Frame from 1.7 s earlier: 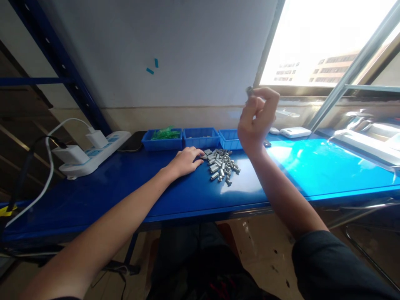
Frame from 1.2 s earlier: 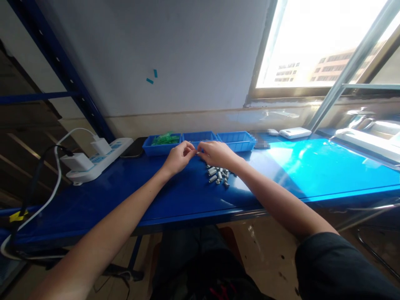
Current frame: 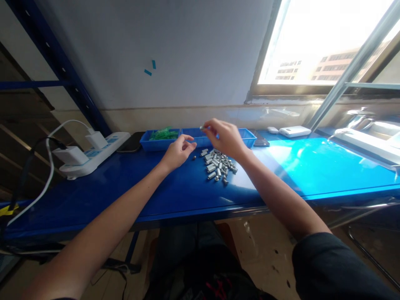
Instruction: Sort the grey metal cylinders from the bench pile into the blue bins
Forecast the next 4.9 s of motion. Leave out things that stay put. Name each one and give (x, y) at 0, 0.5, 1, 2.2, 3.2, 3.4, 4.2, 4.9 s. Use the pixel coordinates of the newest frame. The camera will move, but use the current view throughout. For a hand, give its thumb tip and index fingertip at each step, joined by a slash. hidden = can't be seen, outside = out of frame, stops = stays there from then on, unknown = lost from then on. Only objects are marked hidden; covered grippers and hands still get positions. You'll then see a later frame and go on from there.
grey metal cylinder: hidden hidden hidden hidden hidden (202, 150) (232, 105) hidden
left hand: (196, 146)/(193, 142) (195, 156)/(192, 157) (195, 150)/(194, 153) (195, 147)/(195, 151) (203, 152)/(201, 152) (201, 151)/(200, 152) (205, 157)/(207, 156) (200, 146)/(200, 147)
right hand: (208, 130)/(205, 128) (208, 141)/(208, 136) (196, 151)/(194, 150) (201, 151)/(200, 149) (207, 141)/(211, 138) (208, 142)/(211, 140) (226, 114)/(227, 111) (202, 149)/(202, 147)

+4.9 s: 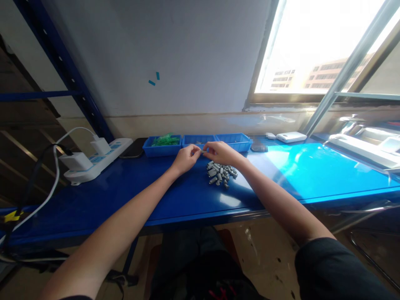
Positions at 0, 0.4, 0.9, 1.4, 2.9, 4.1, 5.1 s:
grey metal cylinder: (202, 151) (237, 105) hidden hidden hidden hidden hidden
grey metal cylinder: hidden hidden (202, 152) (222, 112) hidden hidden hidden
left hand: (201, 152)/(201, 153) (207, 163)/(214, 162) (203, 155)/(200, 152) (210, 167)/(207, 165) (205, 165)/(203, 166) (201, 154)/(199, 159) (203, 159)/(201, 160)
right hand: (204, 154)/(204, 153) (231, 117)/(226, 113) (205, 155)/(204, 152) (223, 121)/(223, 120) (207, 159)/(205, 158) (204, 157)/(201, 156) (209, 150)/(208, 148)

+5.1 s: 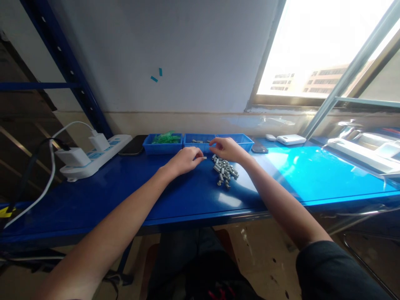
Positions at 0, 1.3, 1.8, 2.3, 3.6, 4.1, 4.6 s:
grey metal cylinder: hidden hidden hidden hidden (209, 163) (202, 145) hidden
left hand: (205, 159)/(202, 159) (212, 172)/(213, 170) (213, 172)/(215, 166) (211, 169)/(209, 169) (208, 165)/(204, 166) (201, 148)/(200, 148) (212, 162)/(213, 160)

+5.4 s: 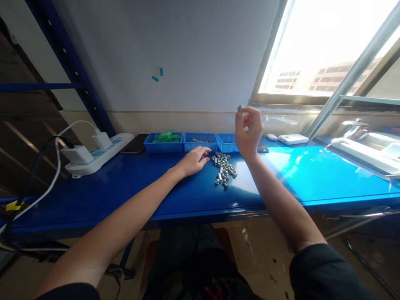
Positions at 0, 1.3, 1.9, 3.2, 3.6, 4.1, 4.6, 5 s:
left hand: (209, 159)/(211, 153) (210, 165)/(211, 165) (203, 160)/(205, 155) (213, 165)/(216, 163) (207, 161)/(209, 158) (208, 162)/(206, 162) (211, 167)/(214, 165) (207, 166)/(206, 166)
right hand: (239, 115)/(236, 111) (225, 137)/(228, 137) (221, 130)/(216, 129) (221, 155)/(220, 154) (214, 159)/(209, 159) (212, 161)/(209, 161) (225, 142)/(227, 137) (211, 168)/(210, 165)

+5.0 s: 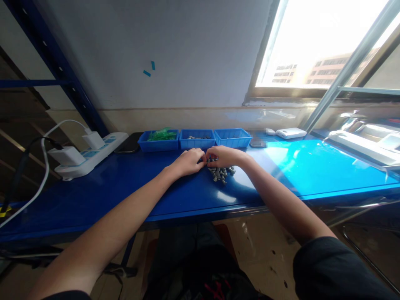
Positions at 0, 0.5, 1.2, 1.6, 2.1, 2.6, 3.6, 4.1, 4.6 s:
left hand: (205, 163)/(204, 163) (199, 156)/(202, 155) (204, 160)/(206, 160) (210, 162)/(205, 162) (211, 164)/(209, 162) (201, 149)/(199, 147) (208, 163)/(210, 163) (212, 165)/(211, 163) (205, 154)/(202, 154)
right hand: (209, 165)/(207, 161) (207, 159)/(204, 162) (211, 157)/(211, 155) (214, 158)/(208, 160) (223, 126)/(220, 124) (200, 153)/(199, 146) (210, 156)/(207, 158) (234, 117)/(229, 115) (206, 152)/(205, 153)

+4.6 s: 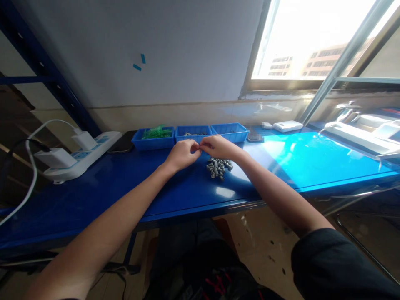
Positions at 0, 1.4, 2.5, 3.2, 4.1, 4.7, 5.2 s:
left hand: (201, 151)/(199, 151) (203, 151)/(206, 148) (207, 160)/(205, 162) (197, 154)/(198, 152) (196, 154)/(200, 151) (184, 150)/(188, 145) (211, 162)/(209, 161)
right hand: (202, 148)/(201, 150) (219, 120)/(218, 116) (226, 115)/(224, 112) (202, 154)/(199, 152) (203, 158)/(200, 157) (195, 157)/(192, 155) (218, 131)/(222, 127)

